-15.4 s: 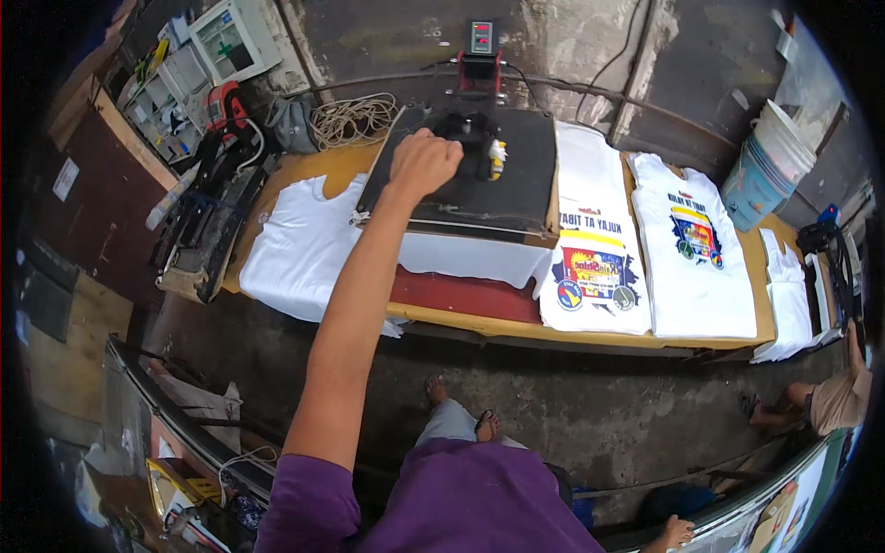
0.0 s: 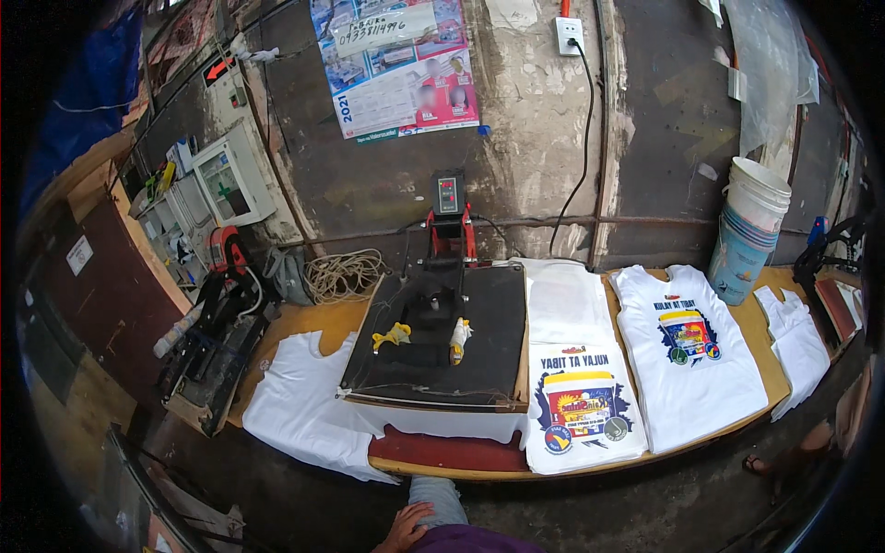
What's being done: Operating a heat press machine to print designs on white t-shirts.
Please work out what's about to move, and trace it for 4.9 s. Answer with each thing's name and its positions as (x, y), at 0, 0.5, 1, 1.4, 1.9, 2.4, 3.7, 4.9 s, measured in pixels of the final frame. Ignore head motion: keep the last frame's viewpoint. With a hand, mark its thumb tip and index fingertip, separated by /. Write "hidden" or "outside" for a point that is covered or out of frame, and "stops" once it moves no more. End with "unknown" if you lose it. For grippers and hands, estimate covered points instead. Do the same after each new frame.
left hand: (430, 529)/(435, 515) (429, 533)/(435, 520) outside/(425, 549) outside outside (385, 513)/(391, 511) (355, 440)/(350, 425) unknown

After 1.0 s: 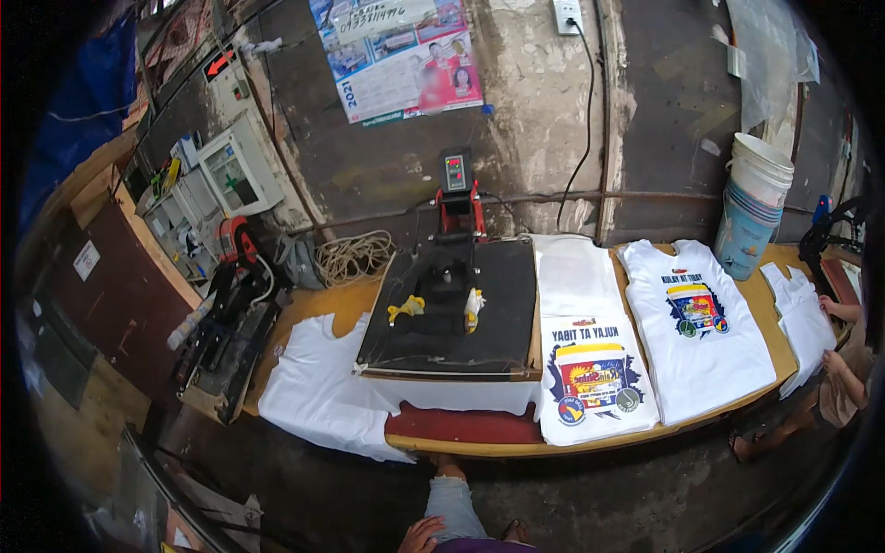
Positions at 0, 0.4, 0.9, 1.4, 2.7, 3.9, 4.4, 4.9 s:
left hand: (436, 540)/(442, 527) outside/(439, 539) (425, 547)/(431, 540) (402, 492)/(408, 490) (371, 419)/(365, 405) unknown

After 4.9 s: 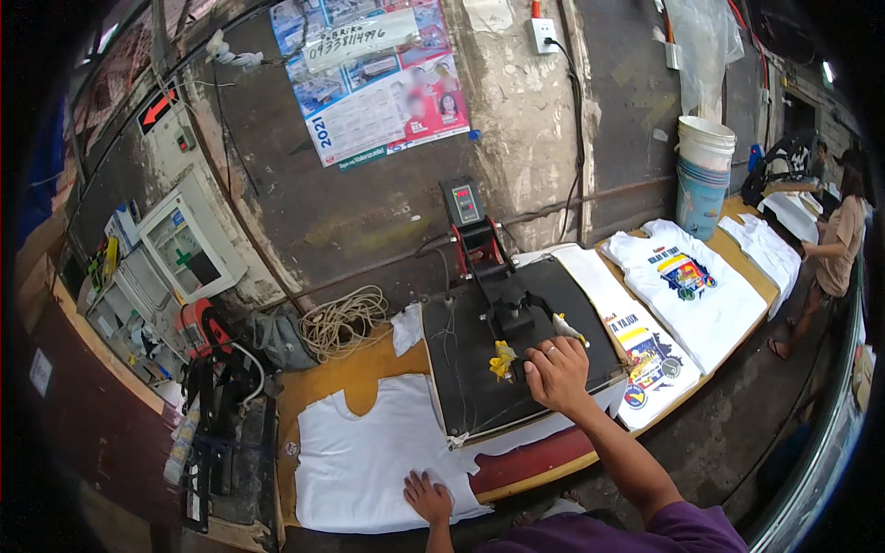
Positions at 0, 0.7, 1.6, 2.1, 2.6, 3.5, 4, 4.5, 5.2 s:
black heat press top platen with lever handle: (514, 328) (516, 330) hidden hidden (515, 328) (509, 330) (509, 323) (504, 310) (509, 301)
left hand: (437, 487)/(424, 476) (439, 488)/(424, 475) (439, 487)/(424, 475) (439, 487)/(424, 475) (440, 487)/(424, 475) (575, 385)/(548, 345) (575, 353)/(551, 326) (324, 330)/(303, 305) (548, 459)/(546, 456)

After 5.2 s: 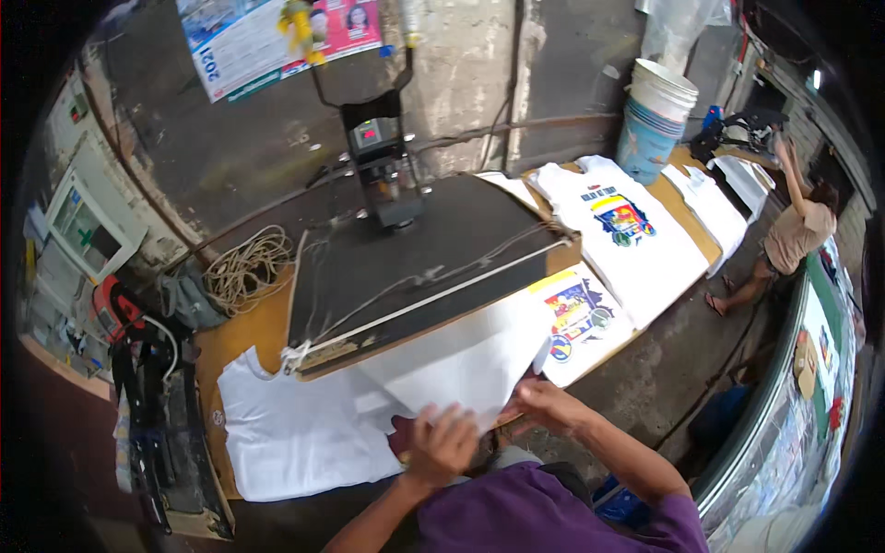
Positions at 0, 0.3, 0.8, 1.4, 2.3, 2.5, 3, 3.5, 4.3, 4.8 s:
white printed t-shirt: (376, 401) (376, 401) (376, 401) (376, 401) (376, 401) (452, 357) (472, 354) (724, 222) (730, 138) (675, 196)
white transfer paper sheet: (463, 362) (579, 344) (608, 216) (528, 226) (505, 215) stops
left hand: (462, 433)/(460, 430) (541, 451)/(543, 441) (597, 403)/(599, 396) (584, 409)/(582, 405) (405, 442)/(396, 438) (338, 426)/(335, 412) (300, 434)/(299, 414) (524, 361)/(495, 354) (667, 140)/(640, 119) (615, 269)/(602, 250)
right hand: (508, 393)/(502, 399) (649, 289)/(647, 287) (599, 190)/(600, 190) (555, 261)/(560, 255) (505, 301)/(492, 315) (540, 331)/(522, 340) (568, 282)/(549, 277) (761, 193)/(757, 190) (727, 132)/(721, 119) (686, 221)/(679, 208)

